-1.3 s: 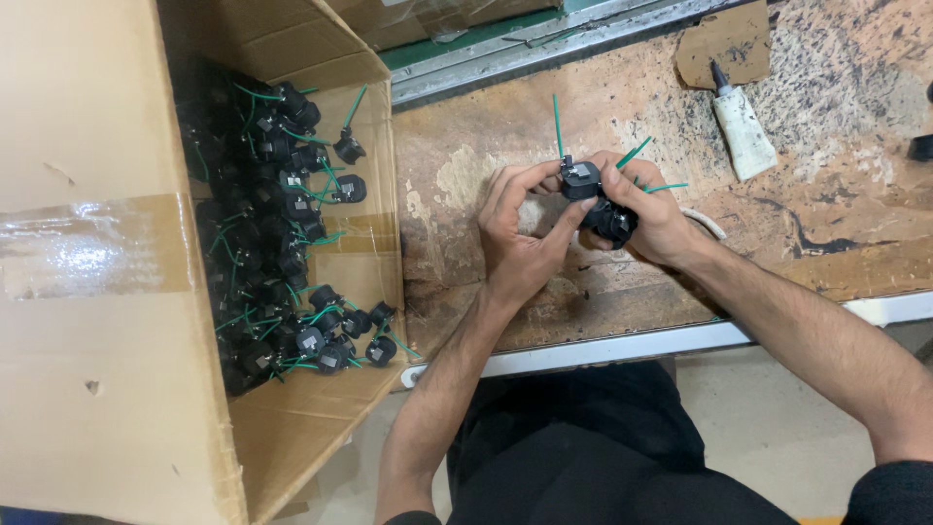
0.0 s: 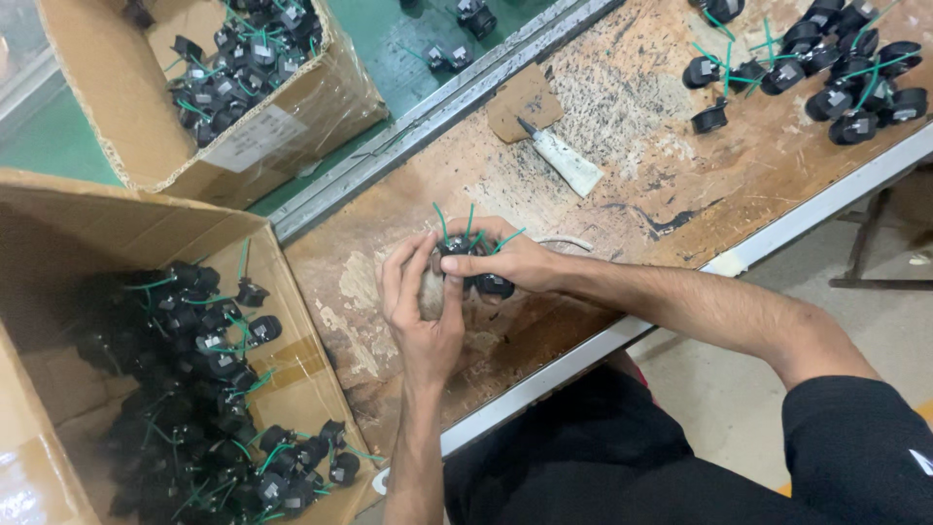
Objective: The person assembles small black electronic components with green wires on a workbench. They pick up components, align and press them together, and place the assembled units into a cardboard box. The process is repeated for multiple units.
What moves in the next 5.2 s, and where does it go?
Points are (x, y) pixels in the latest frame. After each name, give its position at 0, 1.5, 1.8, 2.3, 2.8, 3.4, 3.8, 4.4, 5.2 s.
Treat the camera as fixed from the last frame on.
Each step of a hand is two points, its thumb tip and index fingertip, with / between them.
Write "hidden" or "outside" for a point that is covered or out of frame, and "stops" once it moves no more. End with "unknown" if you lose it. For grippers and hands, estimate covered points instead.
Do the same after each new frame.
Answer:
bunch of black components with green wires: (478, 267) (704, 81) (732, 26) stops
left hand: (453, 268)/(431, 236) (436, 384)/(427, 381) (411, 388)/(397, 391) (370, 414)/(359, 412) (352, 420)/(342, 418) (349, 422)/(339, 422) (356, 417)/(345, 415) (367, 416)/(361, 411) (394, 407)/(385, 402)
right hand: (453, 265)/(436, 251) (639, 144)/(643, 88) (656, 53)/(659, 19) (257, 351)/(204, 322) (165, 357)/(124, 335) (205, 372)/(158, 339) (200, 376)/(148, 334) (195, 416)/(136, 369) (204, 418)/(143, 358)

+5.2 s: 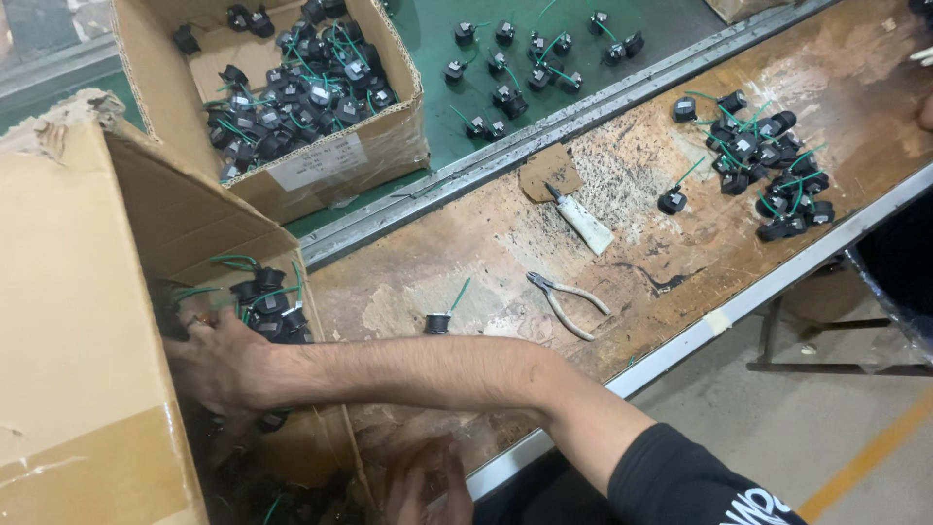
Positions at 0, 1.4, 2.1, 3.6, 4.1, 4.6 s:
heap of black components with green wires: hidden (462, 392) (487, 304) stops
black component with green wire: hidden hidden (558, 358) (604, 340) (608, 342) (602, 334)
black component with green wire: hidden hidden (520, 412) (520, 412) (529, 395) (537, 379)
left hand: (452, 447)/(445, 440) (491, 446)/(415, 415) (504, 414)/(459, 363) (522, 392)/(514, 360) (521, 392)/(526, 353) (544, 407)/(539, 392)
right hand: (228, 454)/(161, 376) (475, 426)/(447, 349) (603, 352)/(601, 317) (620, 347)/(606, 320) (606, 361)/(597, 321) (622, 342)/(605, 307)

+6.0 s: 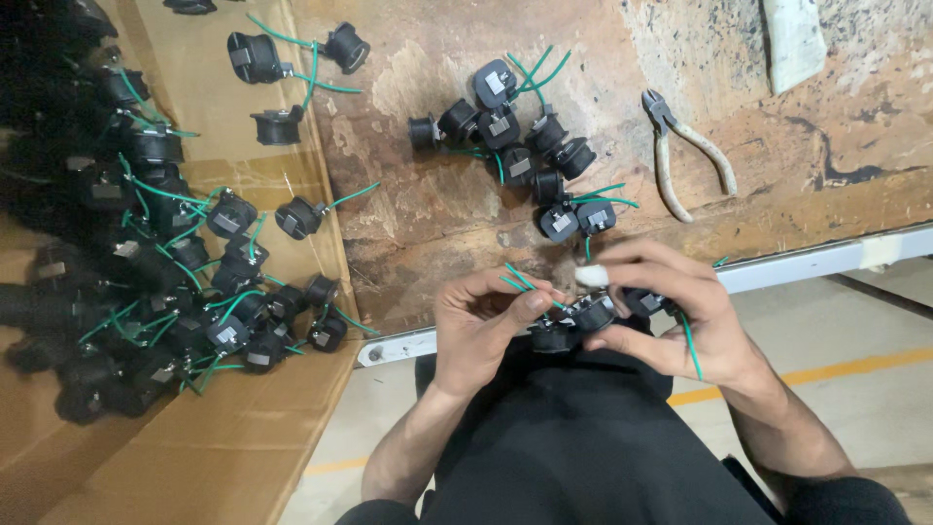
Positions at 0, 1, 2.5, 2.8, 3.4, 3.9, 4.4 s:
black component with green wire: (644, 300) (675, 284) hidden hidden hidden hidden hidden
black component with green wire: (590, 312) (638, 297) hidden hidden hidden hidden hidden
black component with green wire: (551, 337) (575, 312) (651, 277) (703, 294) (672, 303) (660, 305) hidden
black component with green wire: (595, 217) (595, 217) (595, 217) (595, 217) (599, 299) (608, 294) (604, 289)
left hand: (540, 297)/(543, 292) (535, 295)/(510, 307) (567, 277)/(576, 258) (592, 277)/(598, 255) (554, 273)/(557, 262) (579, 301)/(578, 271) (599, 316)/(578, 263)
right hand: (600, 340)/(599, 278) (623, 330)/(639, 276) (670, 305)/(653, 260) (728, 324)/(692, 276) (619, 330)/(640, 280) (609, 314)/(631, 268) (619, 304)/(600, 284)

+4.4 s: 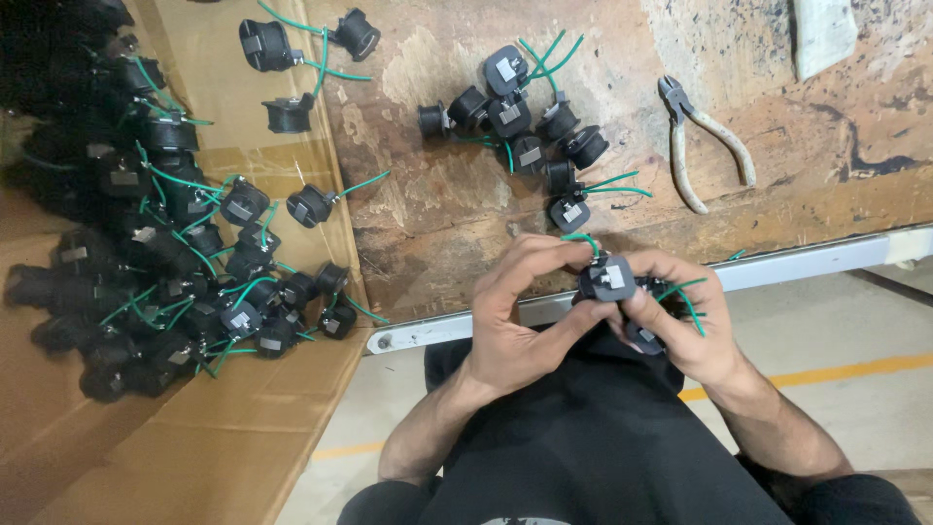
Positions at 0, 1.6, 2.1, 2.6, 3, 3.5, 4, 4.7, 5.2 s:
black component with green wire: (609, 279) hidden hidden (674, 230) (648, 267) (636, 273) (642, 284) hidden hidden
black component with green wire: (569, 211) (569, 211) (569, 211) (569, 211) (569, 211) (578, 230) (584, 254) (600, 283) (628, 284)

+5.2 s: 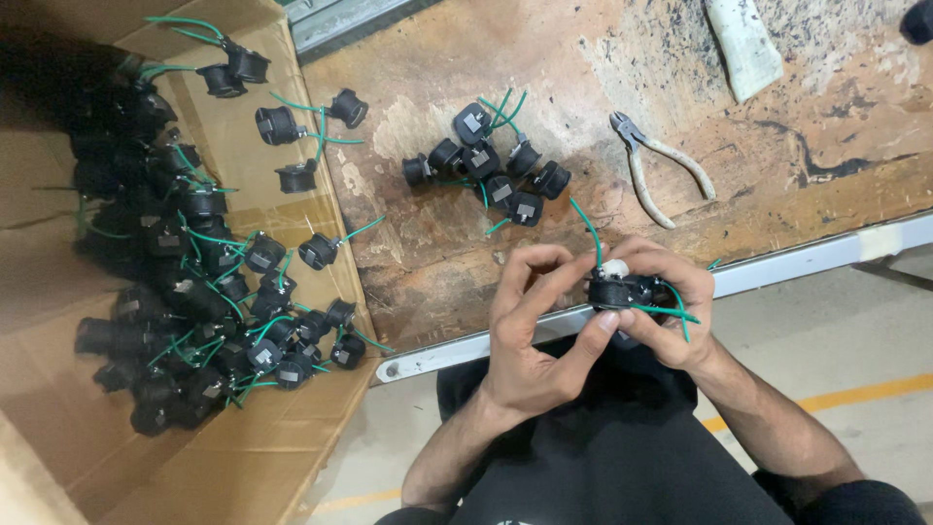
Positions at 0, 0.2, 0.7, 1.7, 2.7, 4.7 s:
black component with green wire: (611, 293) (607, 299) (664, 256) hidden hidden hidden
black component with green wire: (525, 209) (525, 209) (525, 209) (562, 279) (619, 297) hidden
black component with green wire: (551, 179) (551, 179) (551, 179) (551, 179) (551, 179) (526, 246)
left hand: (606, 318)/(590, 255) (607, 325)/(596, 260) (553, 284)/(542, 267) (502, 259)/(514, 252) (615, 321)/(601, 259) (542, 266)/(517, 224)
right hand: (617, 317)/(614, 273) (611, 323)/(610, 278) (697, 271)/(613, 270) (663, 319)/(649, 302) (646, 309)/(588, 264) (785, 92)/(851, 36)

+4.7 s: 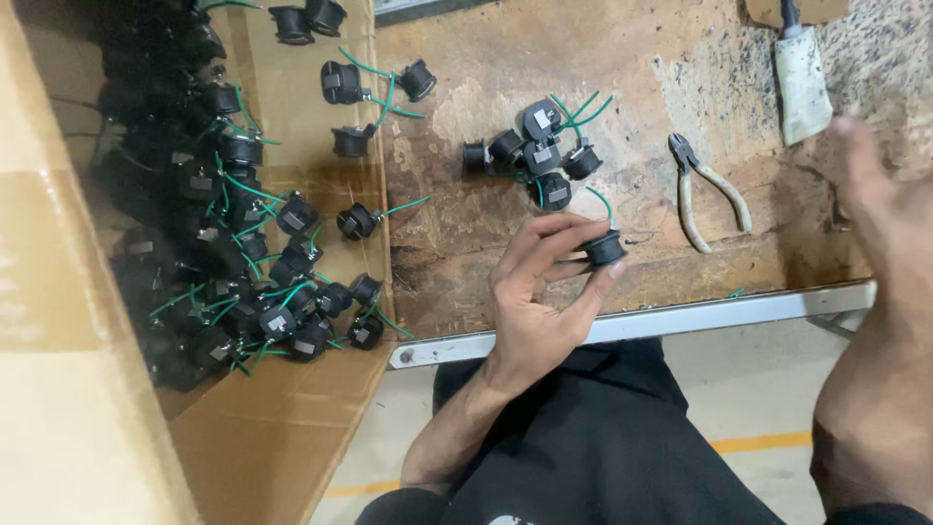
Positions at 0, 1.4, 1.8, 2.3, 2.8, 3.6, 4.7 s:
white glue tube: (800, 82) (733, 321) (728, 322) (734, 316) (732, 318) (761, 291) (757, 304)
black component with green wire: (604, 248) (604, 252) (607, 252) (612, 258) (612, 258) (618, 261) (631, 298)
left hand: (615, 269)/(606, 225) (606, 271)/(598, 235) (610, 274)/(599, 235) (620, 278)/(605, 234) (614, 276)/(606, 236) (625, 281)/(612, 243) (610, 311)/(629, 283)
right hand: (837, 148)/(907, 108) (744, 309)/(735, 272) (744, 314)/(732, 272) (759, 308)/(733, 258) (758, 315)/(733, 267) (778, 292)/(752, 248) (778, 330)/(773, 267)

